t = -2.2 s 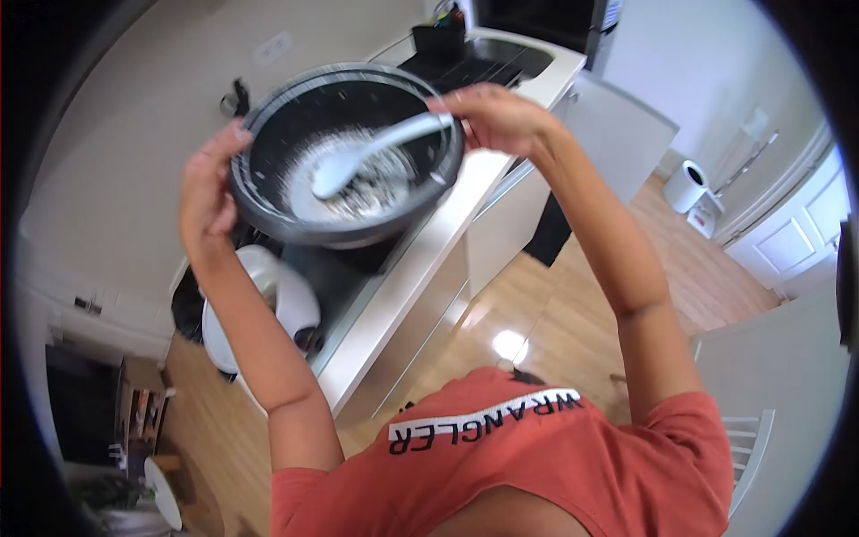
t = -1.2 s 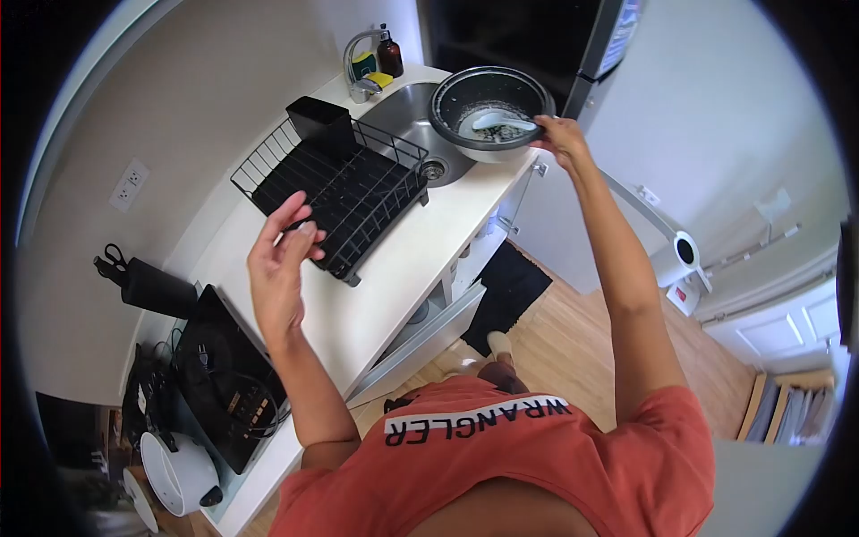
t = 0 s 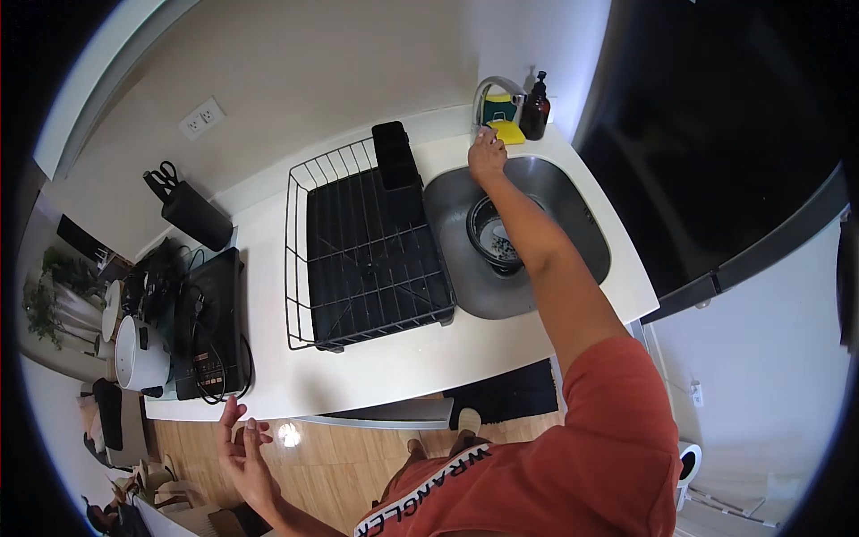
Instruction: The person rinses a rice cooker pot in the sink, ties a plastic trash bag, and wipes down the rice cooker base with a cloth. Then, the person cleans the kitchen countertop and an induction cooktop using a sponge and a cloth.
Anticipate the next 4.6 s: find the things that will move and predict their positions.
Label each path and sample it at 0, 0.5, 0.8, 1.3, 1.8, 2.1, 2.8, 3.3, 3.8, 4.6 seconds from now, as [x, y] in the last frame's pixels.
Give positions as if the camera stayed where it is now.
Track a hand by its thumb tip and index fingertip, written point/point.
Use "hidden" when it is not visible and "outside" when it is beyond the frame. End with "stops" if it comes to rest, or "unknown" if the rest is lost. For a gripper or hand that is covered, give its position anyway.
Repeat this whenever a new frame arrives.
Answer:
left hand: [250, 421]/[232, 400] [254, 426]/[237, 407] [321, 344]/[316, 330] [514, 185]/[511, 190] [513, 185]/[506, 190] [509, 193]/[509, 190] [494, 204]/[488, 195] [536, 246]/[530, 243] [332, 526]/[347, 514] [115, 426]/[112, 410]
right hand: [476, 145]/[485, 130] [483, 148]/[485, 143] [482, 200]/[484, 203] [509, 179]/[508, 185] [521, 172]/[522, 175] [504, 149]/[504, 149] [512, 161]/[505, 153] [519, 216]/[507, 227] [379, 441]/[367, 417] [153, 441]/[163, 439]

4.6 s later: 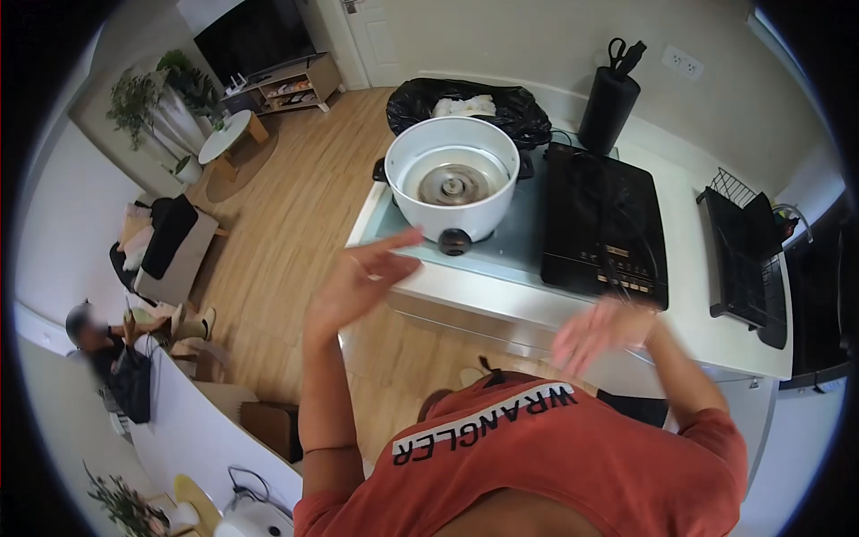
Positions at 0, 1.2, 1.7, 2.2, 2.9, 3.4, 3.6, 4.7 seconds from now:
black plastic trash bag: [467, 107] [430, 92] [368, 57] [297, 74] [254, 109] [310, 103] [312, 105] [218, 123]
left hand: [412, 264]/[417, 228] outside [407, 98]/[403, 68] [324, 107]/[343, 99] [263, 135]/[277, 129] [298, 118]/[304, 122] [300, 118]/[306, 121] [218, 121]/[226, 116]
right hand: [585, 337]/[561, 336] [409, 44]/[452, 35] [299, 9]/[324, 3] [209, 44]/[226, 34] [225, 5]/outside outside [253, 81]/[263, 50] [216, 39]/[224, 36]

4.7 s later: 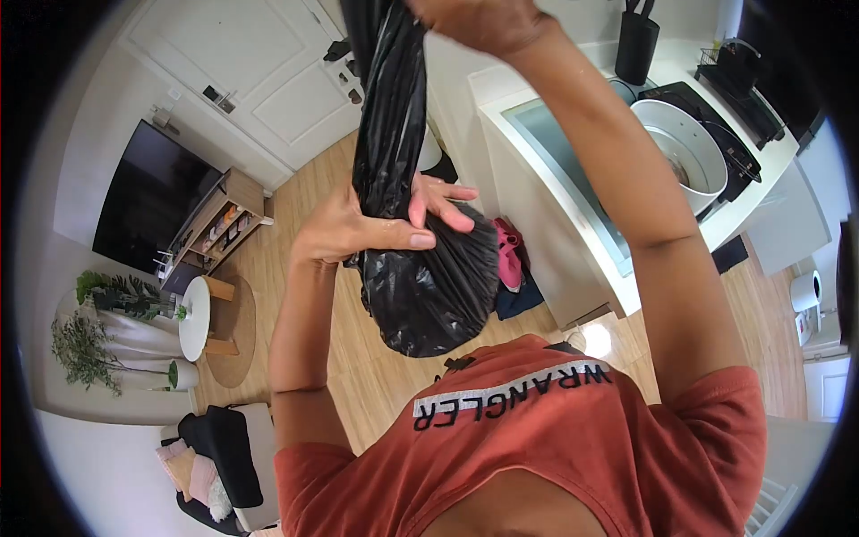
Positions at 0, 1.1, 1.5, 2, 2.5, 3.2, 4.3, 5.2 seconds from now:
black plastic trash bag: [413, 242] [477, 164] [548, 129] [538, 151] [543, 163] [590, 277] hidden hidden
left hand: [425, 232]/[422, 213] [452, 139]/[467, 120] [547, 102]/[558, 99] [537, 109]/[529, 105] [544, 122]/[544, 120] [603, 194]/[589, 167] [822, 387]/[827, 365] unknown
right hand: outside [509, 107]/[493, 102] [558, 105]/[553, 95] [527, 119]/[535, 77] [520, 140]/[534, 111] [567, 235]/[591, 212] unknown

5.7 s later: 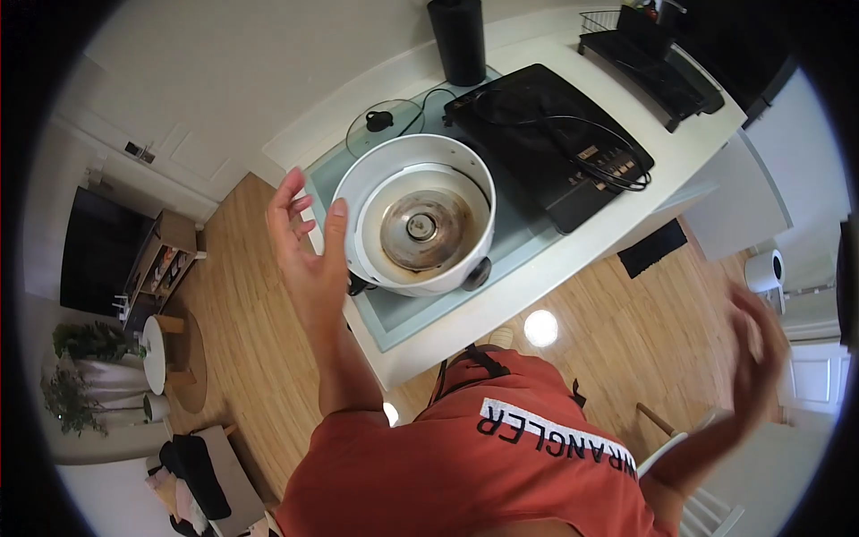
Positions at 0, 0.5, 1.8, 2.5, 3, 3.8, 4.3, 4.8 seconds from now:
glass lid with black knob: [383, 129] [381, 129] [767, 149] [703, 84] [658, 82] hidden hidden hidden
left hand: [347, 210]/[305, 182] [352, 237]/[329, 227] [724, 147]/[718, 129] [732, 98]/[724, 85] [764, 142]/[762, 131] [748, 305]/[747, 307] [631, 341]/[598, 355] [384, 271]/[375, 291]
right hand: [742, 324]/[743, 301] [379, 108]/[384, 112] [780, 137]/[779, 147] [706, 75]/[706, 78] [660, 73]/[657, 74] [755, 74]/[750, 65] [527, 183]/[498, 179] [464, 186]/[451, 190]

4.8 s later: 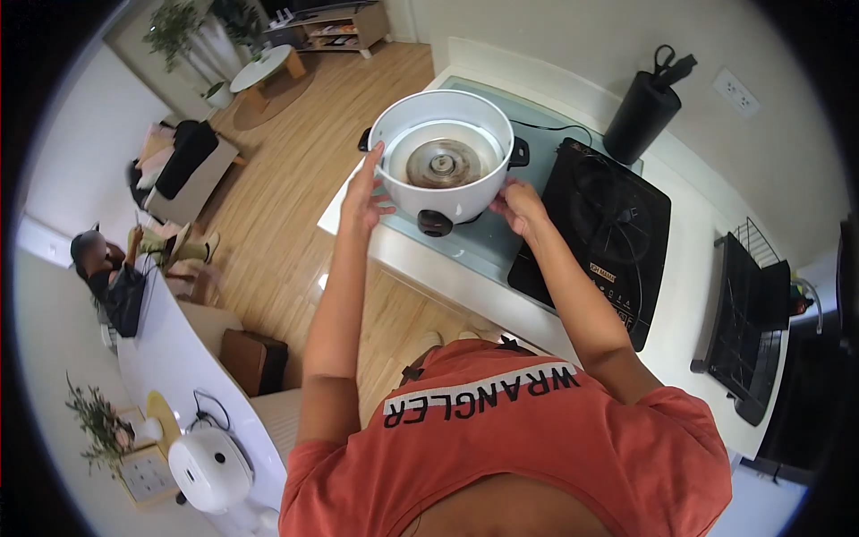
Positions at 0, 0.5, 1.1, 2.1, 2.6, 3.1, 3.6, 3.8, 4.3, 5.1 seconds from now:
white rice cooker base with cord: [442, 160] [429, 169] [336, 210] [420, 462] [564, 525] [590, 509] [604, 496] [615, 502] outside outside
gray cleaning cloth: hidden hidden hidden hidden hidden hidden [698, 445] [681, 494] [657, 533] outside
left hand: [379, 148]/[377, 163] [366, 184]/[370, 173] [289, 281]/[291, 263] [358, 467]/[339, 445] [542, 524]/[546, 510] outside/[569, 526] outside/[575, 522] outside/[585, 525] outside outside
right hand: [503, 185]/[494, 177] [564, 125]/[561, 121] [535, 122]/[531, 116] [459, 413]/[460, 399] outside [691, 416]/[697, 411] [703, 442]/[700, 441] [688, 493]/[691, 482] outside/[659, 527] outside

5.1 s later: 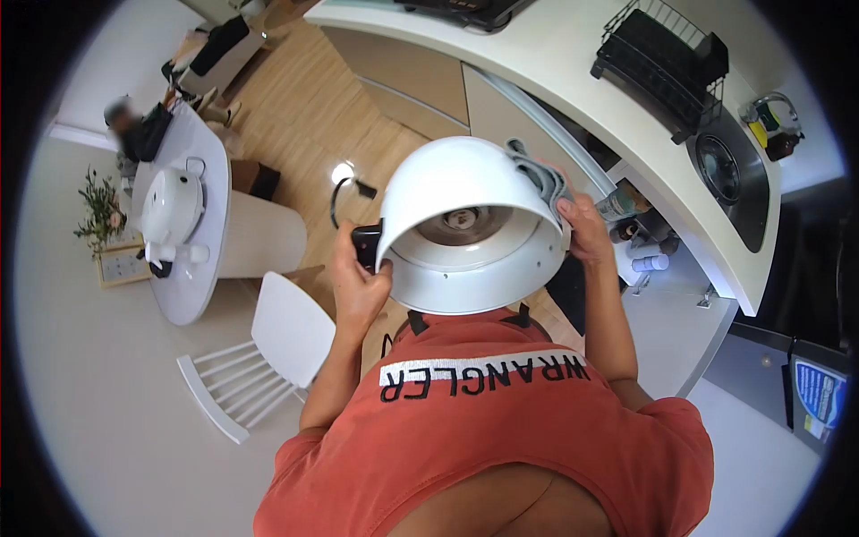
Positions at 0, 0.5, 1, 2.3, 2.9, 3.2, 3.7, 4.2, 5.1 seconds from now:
white rice cooker base with cord: [470, 226] [460, 254] [427, 254] [410, 222] [405, 209] [350, 265] [262, 339] [215, 354] [181, 350]
gray cleaning cloth: [540, 177] [410, 189] [443, 182] [497, 175] [451, 234] [405, 253] [249, 317] [230, 330] [209, 297]
left hand: [383, 258]/[370, 238] [395, 274]/[376, 260] [376, 273]/[356, 265] [369, 265]/[378, 267] [401, 254]/[420, 253] [360, 303]/[375, 297] [275, 354]/[287, 347] [232, 367]/[239, 358] [191, 388]/[195, 386]
right hand: [561, 195]/[535, 189] [418, 201]/[409, 195] [453, 194]/[442, 183] [495, 172]/[486, 169] [458, 265]/[438, 263] [413, 262]/[385, 257] [262, 324]/[246, 317] [231, 338]/[225, 319] [199, 295]/[200, 301]

